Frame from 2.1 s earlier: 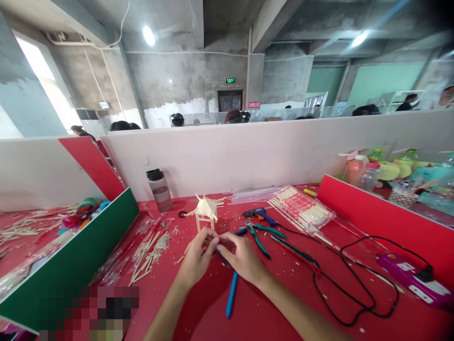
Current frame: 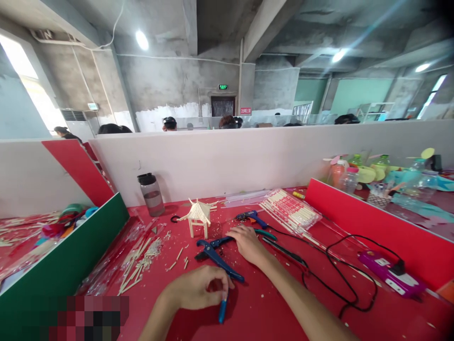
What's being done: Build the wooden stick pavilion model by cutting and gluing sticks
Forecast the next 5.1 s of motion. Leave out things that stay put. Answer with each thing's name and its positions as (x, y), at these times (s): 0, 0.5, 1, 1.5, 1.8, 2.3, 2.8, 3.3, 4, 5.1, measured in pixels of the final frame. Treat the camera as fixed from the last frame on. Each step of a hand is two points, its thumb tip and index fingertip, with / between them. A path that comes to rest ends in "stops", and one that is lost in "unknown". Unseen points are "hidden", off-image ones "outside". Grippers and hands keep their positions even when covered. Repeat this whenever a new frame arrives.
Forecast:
light blue utility knife: (223, 305) (207, 300) (206, 304) (207, 303) (206, 305) (201, 270) (208, 260) (208, 261) (211, 261) (209, 265)
short wooden stick piece: hidden hidden hidden (223, 240) (214, 254) (214, 253) (214, 253) (214, 254) hidden (207, 242)
left hand: (226, 297)/(228, 297) (215, 301)/(222, 304) (206, 280)/(211, 281) (205, 252)/(205, 256) (205, 281)/(203, 280) (191, 275)/(194, 275) (196, 271)/(198, 270) (196, 270)/(198, 270) (201, 267)/(203, 268) (205, 239)/(203, 244)
right hand: (239, 237)/(225, 234) (245, 239)/(232, 233) (243, 237)/(235, 232) (224, 236)/(225, 236) (215, 254)/(216, 254) (217, 253)/(213, 251) (216, 253)/(213, 251) (216, 252)/(212, 252) (215, 258)/(211, 257) (213, 264)/(208, 259)

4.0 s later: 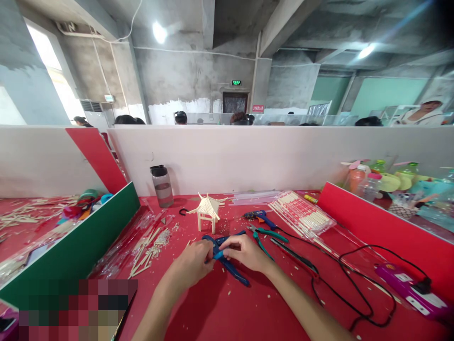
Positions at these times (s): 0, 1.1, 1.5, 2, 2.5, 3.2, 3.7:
light blue utility knife: (219, 255) (217, 259) (219, 259) (220, 259) (223, 259) (230, 237) (239, 227)
left hand: (208, 260)/(210, 261) (215, 233)/(213, 238) (217, 236)/(215, 240) (211, 232)/(210, 235) (215, 236)/(214, 239) (213, 230)/(212, 234) (215, 233)/(216, 232)
right hand: (223, 253)/(219, 251) (221, 259)/(216, 253) (222, 259)/(217, 253) (218, 255)/(216, 255) (216, 261)/(220, 264) (234, 234)/(234, 237) (244, 227)/(240, 224)

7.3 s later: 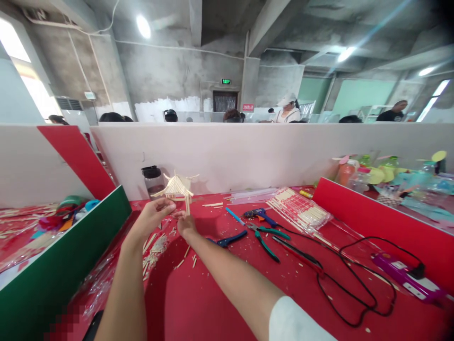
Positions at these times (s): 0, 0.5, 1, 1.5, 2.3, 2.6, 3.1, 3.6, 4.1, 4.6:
wooden stick pavilion model: (177, 189) (176, 186) (178, 185) (194, 194) (208, 207) stops
left hand: (178, 206)/(176, 209) (178, 203)/(176, 205) (180, 201)/(177, 204) (197, 211)/(194, 216) (199, 221)/(195, 224) (204, 226)/(199, 230) (219, 227)/(214, 228) (217, 223)/(217, 223) (219, 219)/(217, 224) (218, 220)/(217, 222)
right hand: (176, 218)/(173, 218) (168, 219)/(164, 216) (156, 228)/(151, 222) (222, 249)/(222, 256) (226, 204)/(222, 206) (224, 207)/(220, 206) (223, 220)/(214, 210) (228, 220)/(218, 210) (223, 218)/(214, 210) (221, 220)/(213, 216)

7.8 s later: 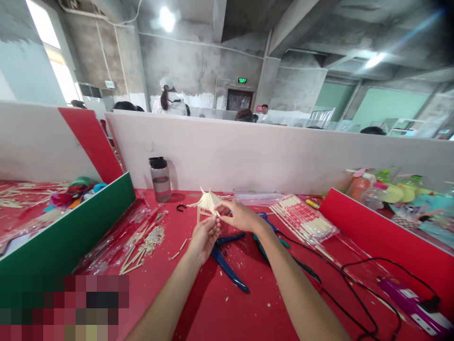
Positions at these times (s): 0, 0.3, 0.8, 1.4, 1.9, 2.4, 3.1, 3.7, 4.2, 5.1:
left hand: (218, 217)/(217, 217) (218, 216)/(217, 217) (219, 215)/(217, 218) (218, 215)/(217, 217) (218, 215)/(217, 217) (218, 215)/(217, 218) (221, 227)/(216, 229) (206, 225)/(199, 230) (195, 223)/(190, 227) (207, 222)/(202, 227)
right hand: (221, 218)/(214, 212) (222, 218)/(216, 211) (222, 217)/(216, 212) (223, 217)/(216, 211) (223, 217)/(216, 211) (223, 217)/(217, 211) (229, 220)/(223, 216) (235, 237)/(232, 234) (234, 240)/(230, 238) (230, 242)/(229, 243)

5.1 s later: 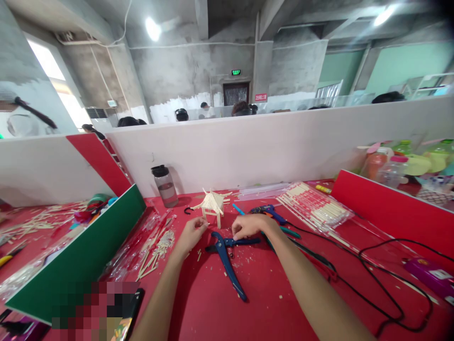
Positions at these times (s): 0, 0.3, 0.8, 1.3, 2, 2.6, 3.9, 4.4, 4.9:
blue hot glue gun: (268, 210) (268, 210) (268, 210) (267, 210) (257, 180) (241, 211) (259, 234) (255, 233) (252, 232)
right hand: (237, 238)/(236, 240) (251, 212)/(251, 214) (268, 208)/(268, 208) (267, 215)/(271, 217) (259, 190)/(260, 190) (252, 217)/(250, 215) (252, 226)/(253, 228) stops

